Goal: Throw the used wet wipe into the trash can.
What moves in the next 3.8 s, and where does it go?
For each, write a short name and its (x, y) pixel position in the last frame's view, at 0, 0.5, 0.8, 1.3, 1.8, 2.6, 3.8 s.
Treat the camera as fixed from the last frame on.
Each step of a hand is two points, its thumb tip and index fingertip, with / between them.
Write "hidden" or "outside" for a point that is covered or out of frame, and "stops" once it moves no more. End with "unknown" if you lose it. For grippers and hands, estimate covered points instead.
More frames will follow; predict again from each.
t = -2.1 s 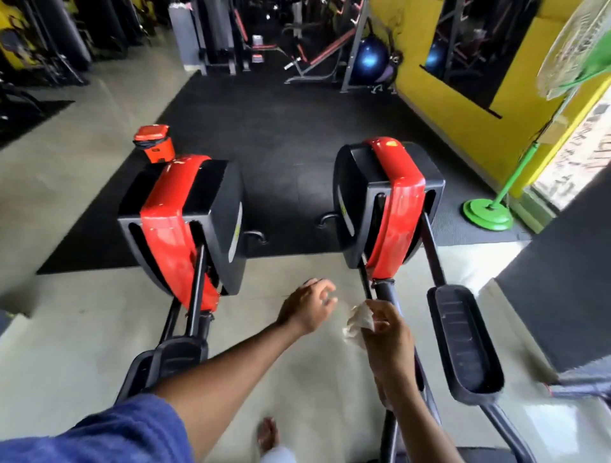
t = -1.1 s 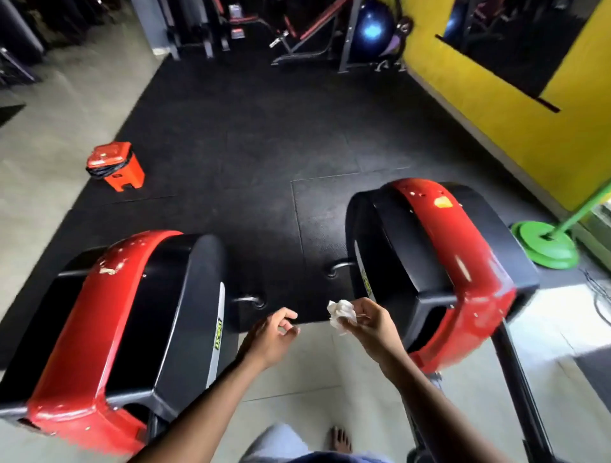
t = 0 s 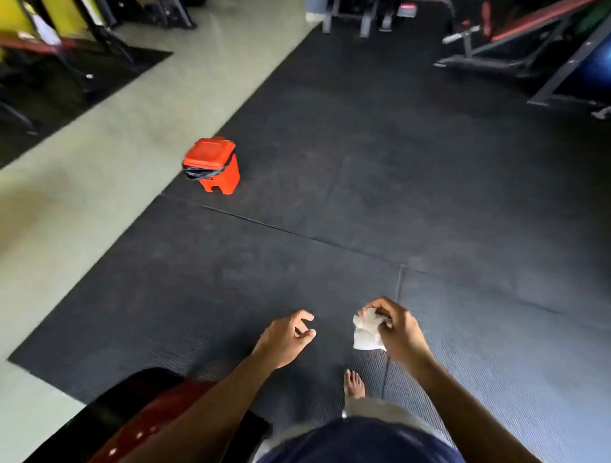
crumpled white wet wipe: (368, 330) (259, 186) (215, 142) (179, 105) (171, 94) (177, 95) hidden
left hand: (311, 323)/(309, 313) (224, 213)/(224, 206) (181, 162)/(182, 158) (153, 115)/(155, 115) (134, 99)/(137, 100) (145, 90)/(150, 95) (159, 104)/(163, 108)
right hand: (380, 317)/(359, 305) (267, 181)/(252, 179) (218, 135)/(208, 137) (175, 100)/(176, 104) (170, 91)/(169, 93) (178, 94)/(177, 93) (185, 112)/(189, 113)

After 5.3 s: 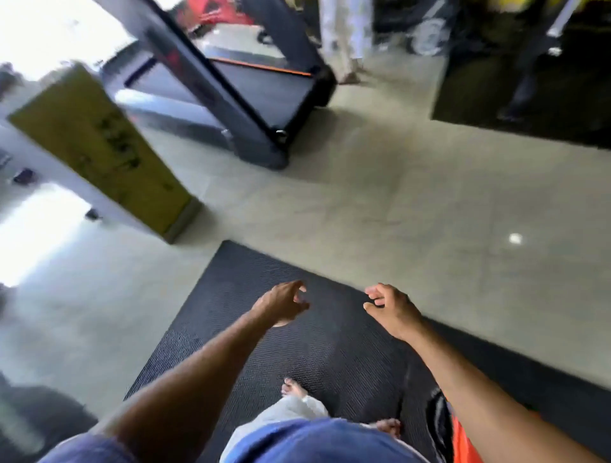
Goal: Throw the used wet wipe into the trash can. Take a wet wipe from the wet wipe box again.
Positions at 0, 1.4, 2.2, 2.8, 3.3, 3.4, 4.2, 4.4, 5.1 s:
left hand: (310, 303)/(306, 289) (32, 127)/(26, 126) outside outside outside outside outside outside outside
right hand: (366, 307)/(367, 296) (54, 108)/(54, 106) outside outside outside outside outside outside outside

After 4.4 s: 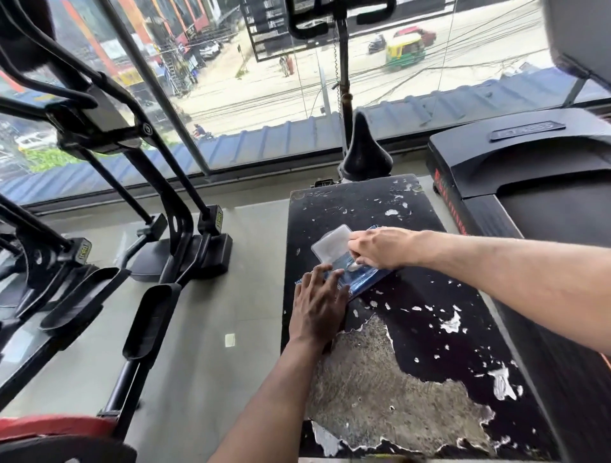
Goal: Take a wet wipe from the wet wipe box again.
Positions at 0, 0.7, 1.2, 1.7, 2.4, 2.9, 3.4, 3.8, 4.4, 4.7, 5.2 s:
blue wet wipe pack with flip lid: (350, 273) (351, 273) (354, 274) (354, 278) (362, 286) (363, 295) stops
fresh white wet wipe: hidden hidden hidden hidden (364, 270) (365, 281) (370, 275) (370, 274) (373, 268) stops
left hand: (345, 285)/(339, 273) (345, 287)/(337, 272) (348, 284)/(335, 267) (345, 290)/(343, 278) (356, 294)/(353, 272) (364, 290)/(354, 280) (362, 291)/(353, 283) (362, 291)/(352, 284) (361, 290)/(351, 282) (362, 291)/(356, 274) (372, 283)/(370, 271)
right hand: (356, 258)/(360, 257) (347, 263)/(356, 258) (360, 264)/(364, 262) (359, 273)/(363, 270) (377, 267)/(372, 270) (365, 279)/(370, 276) (375, 272)/(371, 265) (369, 269)/(371, 272) (366, 269)/(376, 263) (379, 265)/(376, 256) (375, 274)/(383, 270)

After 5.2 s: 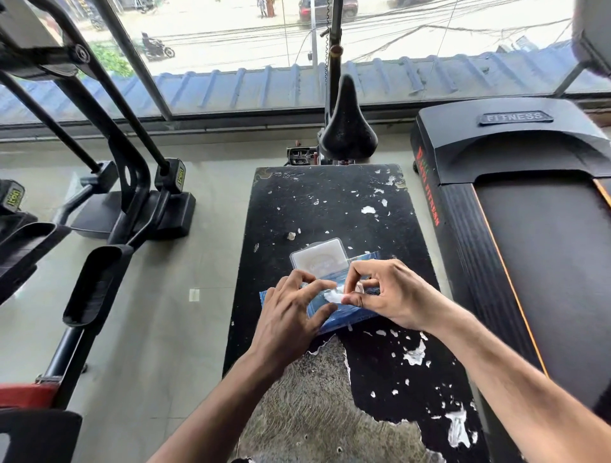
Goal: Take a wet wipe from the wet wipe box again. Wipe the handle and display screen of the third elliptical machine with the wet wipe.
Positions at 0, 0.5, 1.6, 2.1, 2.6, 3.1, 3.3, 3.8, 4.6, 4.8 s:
blue wet wipe pack with flip lid: (326, 302) (331, 301) (341, 298) (329, 273) (329, 273) (329, 273) hidden hidden hidden hidden
fresh white wet wipe: (341, 294) (347, 299) (366, 300) (369, 387) outside outside hidden hidden hidden hidden
left hand: (335, 302)/(335, 286) (328, 311)/(341, 301) (314, 292)/(336, 281) (342, 368)/(345, 370) outside outside unknown
right hand: (339, 299)/(349, 294) (363, 323)/(353, 316) (377, 266)/(375, 265) (353, 363)/(355, 347) outside outside unknown

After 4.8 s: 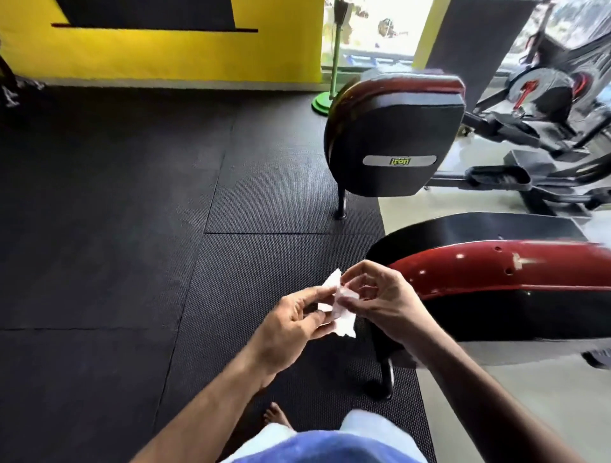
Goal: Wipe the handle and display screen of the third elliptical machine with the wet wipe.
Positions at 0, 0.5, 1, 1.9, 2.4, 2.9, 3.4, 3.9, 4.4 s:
fresh white wet wipe: (339, 305) (296, 199) (295, 111) (375, 82) (458, 78) (537, 67) outside outside outside
left hand: (322, 314)/(338, 291) (293, 189)/(299, 187) (294, 101)/(292, 107) (376, 77)/(376, 80) (457, 69)/(456, 75) (538, 58)/(547, 56) outside outside outside
right hand: (336, 301)/(341, 288) (311, 176)/(310, 169) (308, 104)/(315, 100) (387, 79)/(400, 78) (475, 81)/(488, 80) (545, 68)/(574, 64) outside outside outside

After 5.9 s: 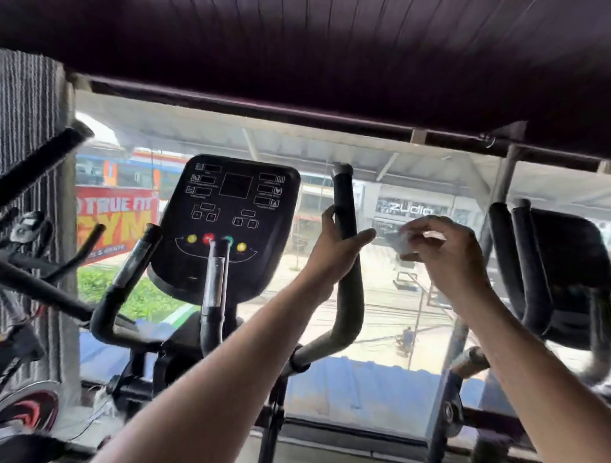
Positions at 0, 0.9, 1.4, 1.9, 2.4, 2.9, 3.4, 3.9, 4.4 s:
fresh white wet wipe: (399, 242) (337, 174) (352, 166) (345, 172) (355, 186) (354, 182) (355, 200) (360, 216) (360, 239)
left hand: (372, 237)/(341, 209) (373, 242)/(342, 195) (371, 249)/(345, 198) (372, 246)/(362, 197) (375, 261)/(371, 219) (369, 260)/(364, 222) (359, 263)/(362, 224) (367, 273)/(363, 236) (365, 288)/(356, 254)
right hand: (409, 232)/(398, 229) (339, 172)/(334, 174) (356, 163)/(347, 163) (344, 171)/(334, 174) (355, 185)/(355, 184) (351, 187)/(352, 180) (357, 198)/(355, 194) (362, 215)/(360, 210) (363, 238)/(364, 232)

